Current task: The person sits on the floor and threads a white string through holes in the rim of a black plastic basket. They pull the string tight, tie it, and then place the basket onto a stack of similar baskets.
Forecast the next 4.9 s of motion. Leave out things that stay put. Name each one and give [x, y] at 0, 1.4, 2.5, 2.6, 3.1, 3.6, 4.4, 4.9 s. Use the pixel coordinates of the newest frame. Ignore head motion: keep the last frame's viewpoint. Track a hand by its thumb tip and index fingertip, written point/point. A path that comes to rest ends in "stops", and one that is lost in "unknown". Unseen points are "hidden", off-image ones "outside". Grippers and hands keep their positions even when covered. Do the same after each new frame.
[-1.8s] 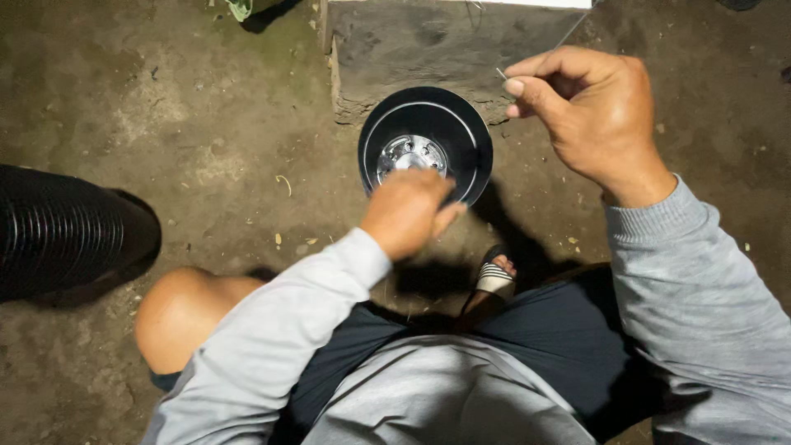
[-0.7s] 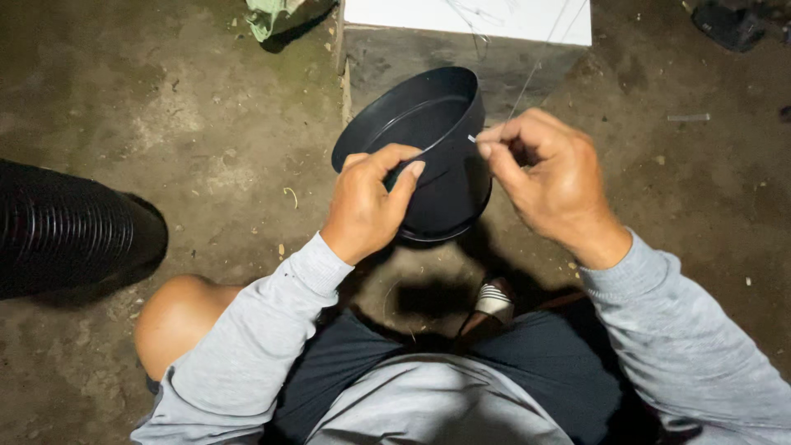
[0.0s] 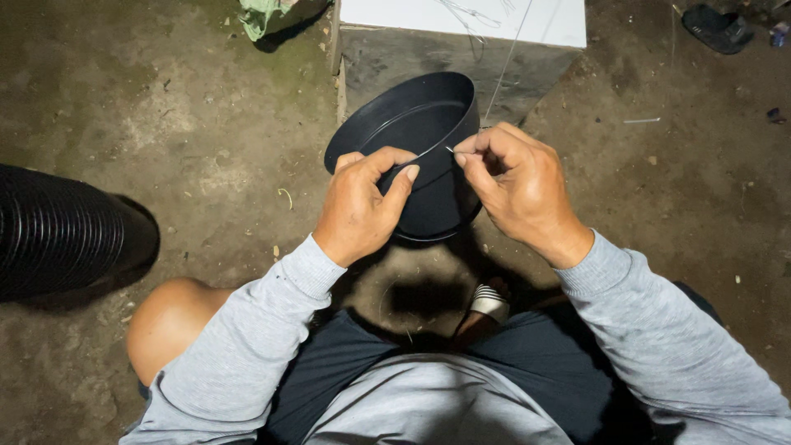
thin wire hanger: [504, 68] [499, 66] [469, 80] [471, 78] [420, 86] [409, 97] [402, 91] [418, 84]
left hand: [414, 172]/[415, 170] [418, 174]/[417, 169] [426, 186]/[427, 175] [426, 180]/[423, 168] [444, 177]/[428, 170] [442, 177]/[435, 170] [446, 191]/[438, 188] [435, 180]/[433, 178]
right hand: [465, 154]/[467, 150] [466, 157]/[467, 153] [461, 169]/[465, 162] [457, 168]/[464, 152] [447, 183]/[446, 169] [446, 192]/[452, 177] [458, 205]/[458, 180] [448, 191]/[452, 185]

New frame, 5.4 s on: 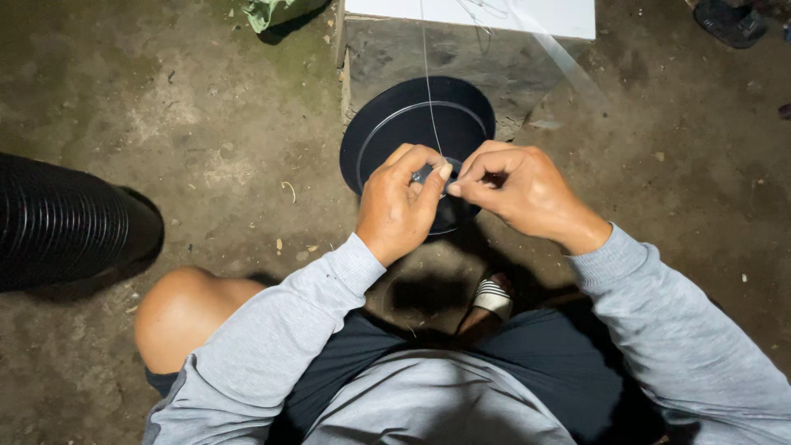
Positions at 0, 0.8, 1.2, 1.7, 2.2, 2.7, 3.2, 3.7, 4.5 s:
black plastic pot: [418, 141] [421, 141] [420, 139] [424, 154] [431, 161] [426, 168] [430, 186] [429, 147] [445, 176]
thin wire hanger: [428, 77] [429, 78] [414, 79] [416, 71] [403, 46] [353, 38] [499, 62] [441, 57] [446, 61]
left hand: [444, 169]/[441, 171] [445, 176]/[443, 171] [435, 166]/[434, 166] [434, 162]/[432, 163] [388, 127]/[387, 129] [331, 81]/[347, 123] [329, 77]/[344, 120] [484, 195]/[472, 160] [433, 157]/[432, 144]
right hand: [458, 189]/[465, 191] [455, 202]/[452, 191] [449, 203]/[452, 170] [597, 121]/[609, 108] [579, 114]/[575, 104] [538, 113]/[538, 102] [515, 128]/[510, 125] [501, 115]/[499, 105] [494, 143]/[492, 133]

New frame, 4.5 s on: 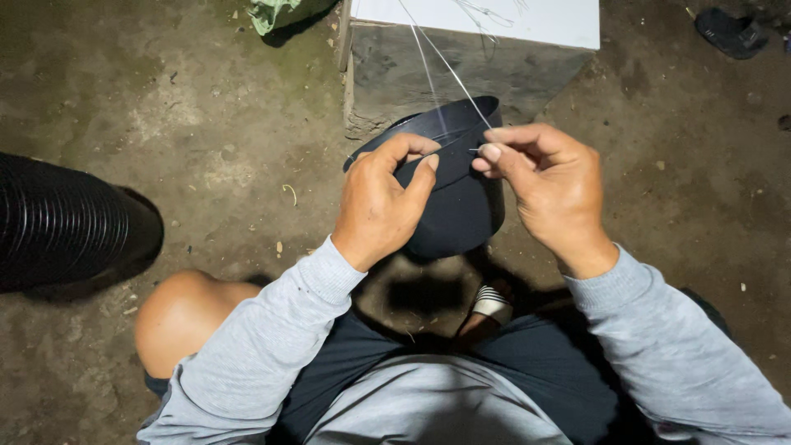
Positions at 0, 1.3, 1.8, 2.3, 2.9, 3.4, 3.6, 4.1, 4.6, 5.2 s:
black plastic pot: [442, 179] [431, 157] [432, 157] [427, 141] [438, 155] [426, 150] [427, 147] [426, 147] [432, 164] [419, 163]
thin wire hanger: [445, 64] [405, 85] [412, 89] [415, 89] [436, 89] [427, 86] [426, 87] [417, 89] [383, 106] [354, 138]
left hand: [432, 160]/[430, 148] [442, 173]/[443, 161] [453, 187]/[464, 163] [453, 195]/[449, 191] [456, 188]/[445, 170] [451, 172]/[449, 177] [454, 171]/[449, 174] [450, 177]/[449, 177] [334, 82]/[308, 69] [292, 89]/[288, 74]
right hand: [493, 147]/[490, 137] [468, 169]/[473, 165] [473, 186]/[482, 162] [463, 197]/[476, 187] [469, 191]/[468, 183] [472, 190]/[469, 191] [462, 195]/[469, 191] [457, 199]/[463, 186] [461, 214]/[469, 203] [461, 221]/[469, 209]

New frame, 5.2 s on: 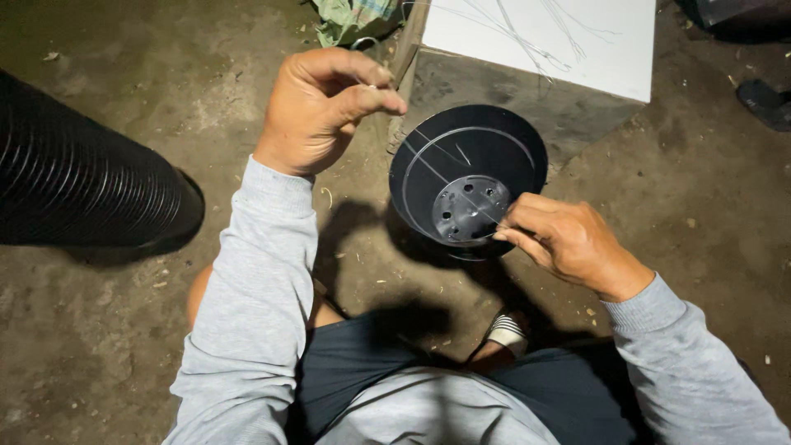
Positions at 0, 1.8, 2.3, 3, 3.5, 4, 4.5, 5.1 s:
black plastic pot: [467, 179] [87, 27] outside outside hidden hidden hidden hidden
thin wire hanger: hidden hidden hidden [491, 26] [496, 19] [444, 101] [455, 174] [479, 196]
left hand: [379, 94]/[378, 80] [272, 102]/[237, 74] [311, 144]/[297, 124] [342, 157]/[330, 127] [349, 162]/[341, 132] [412, 134]/[410, 108] [453, 179]/[459, 177] [467, 203]/[469, 211]
right hand: [499, 239]/[508, 228] [171, 87]/[148, 76] [19, 164]/[30, 144] [433, 34]/[431, 17] [558, 47]/[545, 41] [494, 91]/[490, 84] [506, 140]/[505, 110] [489, 189]/[481, 193]

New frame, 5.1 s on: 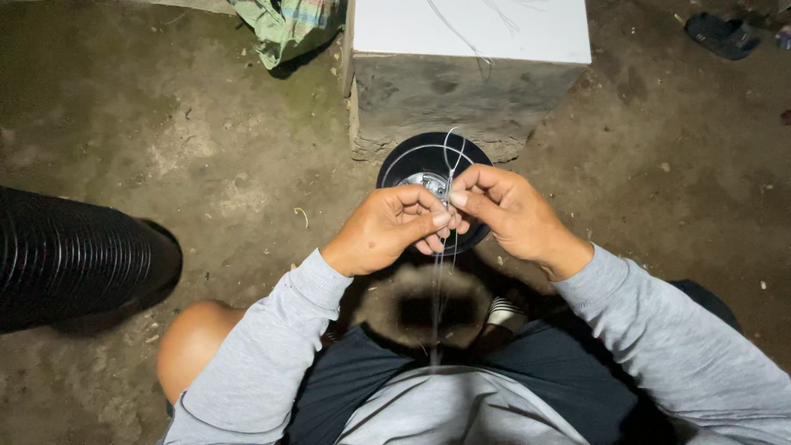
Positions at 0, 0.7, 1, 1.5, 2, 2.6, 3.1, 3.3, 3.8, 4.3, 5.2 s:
black plastic pot: [430, 173] [430, 173] [430, 173] [430, 173] [430, 173] [430, 186] [430, 177] [430, 177] [433, 189] stops
thin wire hanger: [446, 210] [444, 197] [425, 189] [326, 138] [405, 81] [411, 79] [361, 72] [493, 81] [480, 73] [464, 77] [462, 79]
left hand: [439, 217]/[443, 223] [442, 198]/[442, 173] [432, 174]/[439, 160] [331, 120]/[331, 109] [455, 193]/[407, 157] [464, 247]/[456, 246] [463, 231]/[464, 226] [434, 192]/[441, 178] [418, 185]/[422, 173] [419, 186]/[426, 174] [423, 188]/[428, 176]
right hand: [458, 197]/[452, 203] [458, 184]/[451, 188] [454, 184]/[449, 176] [406, 289]/[418, 280] [474, 176]/[471, 166] [487, 153]/[479, 148] [494, 144]/[489, 129] [494, 154]/[489, 139] [483, 156]/[482, 143] [482, 155]/[480, 146] [479, 157]/[476, 150]

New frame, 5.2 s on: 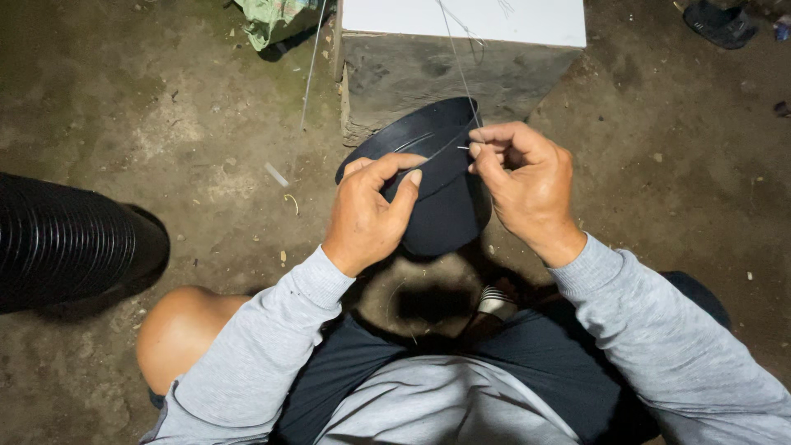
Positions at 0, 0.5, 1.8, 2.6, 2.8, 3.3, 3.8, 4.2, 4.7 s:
black plastic pot: [430, 178] [404, 151] [421, 155] [424, 156] [421, 153] [419, 154] [413, 154] [414, 158] [433, 163]
thin wire hanger: [460, 64] [389, 99] [422, 103] [459, 107] [431, 92] [426, 86] [432, 86] [422, 88] [389, 61]
left hand: [418, 178]/[423, 166] [424, 185]/[431, 158] [442, 203]/[439, 201] [447, 195]/[446, 180] [442, 181]/[440, 181] [438, 177]/[433, 173] [440, 179]/[438, 175] [432, 171]/[423, 162] [361, 141]/[364, 139]
right hand: [476, 146]/[474, 139] [450, 177]/[459, 172] [453, 207]/[462, 192] [457, 194]/[458, 195] [453, 194]/[455, 194] [443, 201]/[453, 199] [445, 211]/[447, 195] [452, 210]/[455, 201] [510, 167]/[513, 165]

